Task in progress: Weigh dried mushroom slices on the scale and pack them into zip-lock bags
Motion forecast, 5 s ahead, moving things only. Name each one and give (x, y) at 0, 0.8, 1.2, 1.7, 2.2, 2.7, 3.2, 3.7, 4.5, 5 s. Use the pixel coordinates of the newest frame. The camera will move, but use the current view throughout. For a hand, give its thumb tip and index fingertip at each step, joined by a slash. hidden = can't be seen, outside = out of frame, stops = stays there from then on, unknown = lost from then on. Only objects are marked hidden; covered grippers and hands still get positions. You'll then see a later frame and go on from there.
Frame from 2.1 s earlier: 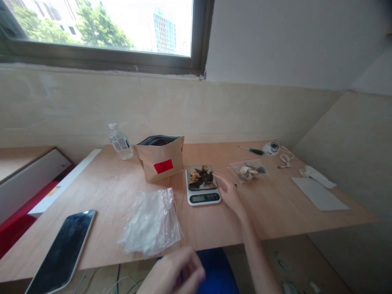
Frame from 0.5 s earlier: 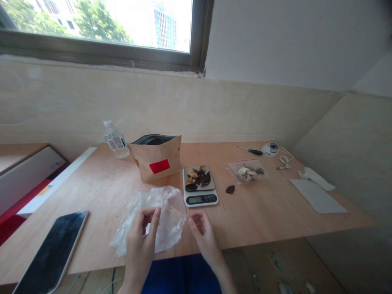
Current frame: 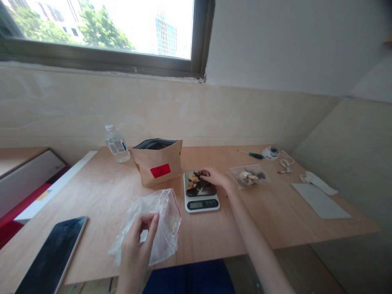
brown paper pouch with red label: (158, 163) (158, 163) (158, 163) (158, 163) (158, 163) (158, 163) (158, 163) (158, 163) (164, 165) (169, 168)
clear zip-lock bag: (162, 222) (166, 223) (163, 224) (162, 224) (162, 224) (164, 224) (162, 226) (152, 226) stops
dark oval mushroom slice: (231, 194) (231, 194) (231, 194) (231, 194) (200, 175) (200, 175) (200, 175) (200, 175) hidden hidden
curved brown mushroom slice: (201, 174) (227, 213) (227, 212) (227, 212) (227, 212) (227, 212) (232, 213) (235, 210) (240, 214) (240, 214)
left hand: (158, 219)/(156, 221) (164, 219)/(161, 222) (159, 220)/(158, 222) (158, 220)/(156, 222) (158, 220)/(156, 222) (160, 219)/(159, 223) (159, 221)/(158, 223) (150, 217)/(147, 218) (147, 159)/(149, 159) (158, 168)/(157, 166)
right hand: (201, 176)/(198, 172) (231, 216)/(226, 212) (233, 204)/(228, 197) (228, 192)/(225, 192) (201, 170)/(198, 171) (226, 198)/(221, 194) (227, 211)/(226, 207) (232, 209)/(232, 205) (209, 206)/(202, 200) (196, 178)/(196, 176)

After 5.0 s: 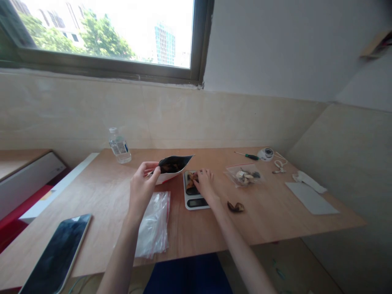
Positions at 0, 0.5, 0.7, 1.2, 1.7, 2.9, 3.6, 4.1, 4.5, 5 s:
brown paper pouch with red label: (170, 168) (171, 169) (170, 169) (166, 165) (161, 161) stops
curved brown mushroom slice: (235, 207) (235, 207) (235, 207) (232, 206) (208, 179) (196, 177) (196, 177) (196, 177) hidden hidden
tan mushroom slice: (194, 176) (190, 171) (211, 172) (234, 195) stops
dark mushroom slice: hidden hidden hidden hidden hidden hidden (171, 191) (194, 189) stops
left hand: (160, 167)/(160, 166) (161, 167)/(159, 166) (159, 167)/(158, 166) (144, 156)/(150, 158) (147, 179)/(139, 175) (175, 192)/(179, 192) (175, 195)/(175, 186) (199, 190)/(192, 183) (190, 192)/(186, 182) (160, 216)/(160, 212)
right hand: (195, 178)/(195, 177) (193, 174)/(191, 172) (211, 175)/(210, 172) (230, 207)/(231, 198) (206, 182)/(205, 176) (232, 206)/(226, 203) (236, 213)/(230, 210) stops

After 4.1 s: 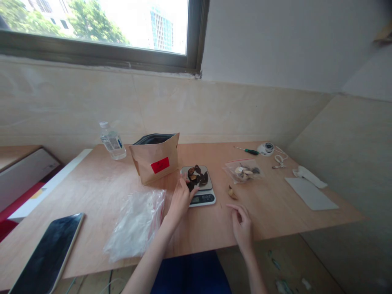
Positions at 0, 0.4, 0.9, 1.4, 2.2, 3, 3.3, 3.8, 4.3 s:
clear zip-lock bag: (141, 222) (141, 222) (141, 222) (147, 217) (162, 218) (168, 212) (173, 210) (179, 209) (176, 213)
bunch of dried mushroom slices: (198, 176) (198, 176) (198, 176) (198, 176) (198, 176) (200, 180) (202, 178) (188, 193) (184, 200)
left hand: (196, 187)/(189, 180) (186, 189)/(182, 178) (154, 215)/(155, 210) (156, 217)/(156, 223) (157, 215)/(156, 215) (161, 210)/(161, 210) (167, 204)/(168, 206) (171, 197)/(173, 196) (163, 199)/(167, 200)
right hand: (234, 211)/(227, 207) (234, 211)/(228, 207) (233, 212)/(226, 209) (218, 214)/(212, 211) (202, 180)/(201, 176) (207, 178)/(206, 174) (208, 175)/(208, 171) (190, 187)/(182, 182) (176, 196)/(171, 193)

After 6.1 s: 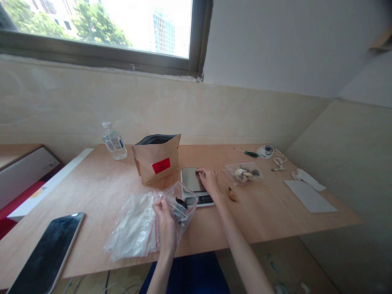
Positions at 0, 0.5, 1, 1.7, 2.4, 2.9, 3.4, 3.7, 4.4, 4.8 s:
clear zip-lock bag: (181, 208) (181, 208) (182, 205) (187, 209) (188, 209) (190, 208) (190, 210) (188, 211) (192, 214) (188, 217)
bunch of dried mushroom slices: (181, 208) (181, 208) (183, 206) (188, 211) (189, 210) (191, 209) (191, 211) (189, 213) (193, 215) (189, 220)
left hand: (163, 200)/(166, 205) (163, 198)/(167, 203) (164, 203)/(168, 204) (171, 199)/(174, 202) (169, 199)/(171, 199) (171, 200)/(172, 199) (170, 199)/(172, 199) (176, 200)/(178, 200) (185, 205)/(188, 204) (179, 207)/(184, 194)
right hand: (200, 174)/(196, 173) (197, 172)/(197, 171) (186, 212)/(199, 189) (206, 201)/(197, 197) (208, 197)/(206, 198) (214, 197)/(211, 196) (212, 197)/(209, 197) (205, 198)/(203, 197) (199, 203)/(195, 193) (183, 206)/(184, 208)

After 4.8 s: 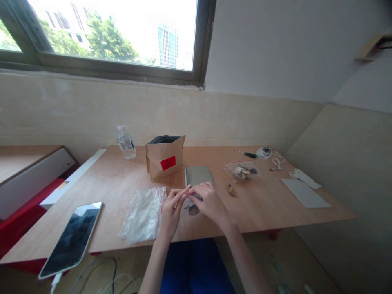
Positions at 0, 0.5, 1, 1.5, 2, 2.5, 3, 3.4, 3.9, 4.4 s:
clear zip-lock bag: (192, 205) (192, 206) (192, 205) (195, 203) (197, 203) (195, 205) (221, 206) (262, 184) (253, 188) (253, 188)
tan mushroom slice: (232, 190) (232, 190) (232, 190) (232, 190) (232, 190) (232, 190) (232, 190) (232, 190) (232, 190) (220, 180)
bunch of dried mushroom slices: (194, 207) (194, 208) (193, 205) (195, 202) (197, 202) (195, 205) (224, 209) (264, 187) (254, 189) (254, 189)
left hand: (185, 196)/(189, 186) (183, 196)/(184, 198) (184, 198)/(187, 200) (182, 194)/(185, 195) (180, 194)/(183, 194) (174, 193)/(179, 198) (180, 195)/(186, 199) (170, 198)/(176, 202) (164, 198)/(170, 205) (153, 197)/(162, 202)
right hand: (188, 195)/(189, 198) (190, 194)/(190, 197) (193, 195)/(193, 198) (201, 192)/(200, 198) (208, 189)/(206, 197) (210, 194)/(209, 198) (242, 194)/(233, 198) (281, 178)/(275, 182) (243, 189)/(242, 183) (221, 184)/(217, 180)

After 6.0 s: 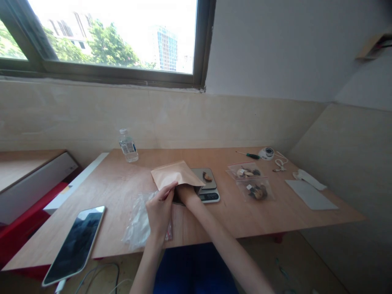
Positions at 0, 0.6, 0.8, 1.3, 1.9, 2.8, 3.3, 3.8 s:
handful of brown mushroom slices: hidden (186, 189) (203, 180) (197, 181) (200, 176) stops
left hand: (174, 190)/(176, 183) (169, 182)/(173, 175) (166, 173)/(169, 167) (167, 172)/(169, 167) (166, 173)/(168, 168) (168, 173)/(170, 168) (169, 182)/(171, 177) (169, 183)/(172, 177)
right hand: (170, 181)/(165, 178) (189, 192)/(181, 191) (207, 181)/(203, 178) (198, 173)/(195, 172) (200, 171)/(197, 172) (201, 177)/(192, 182) unknown

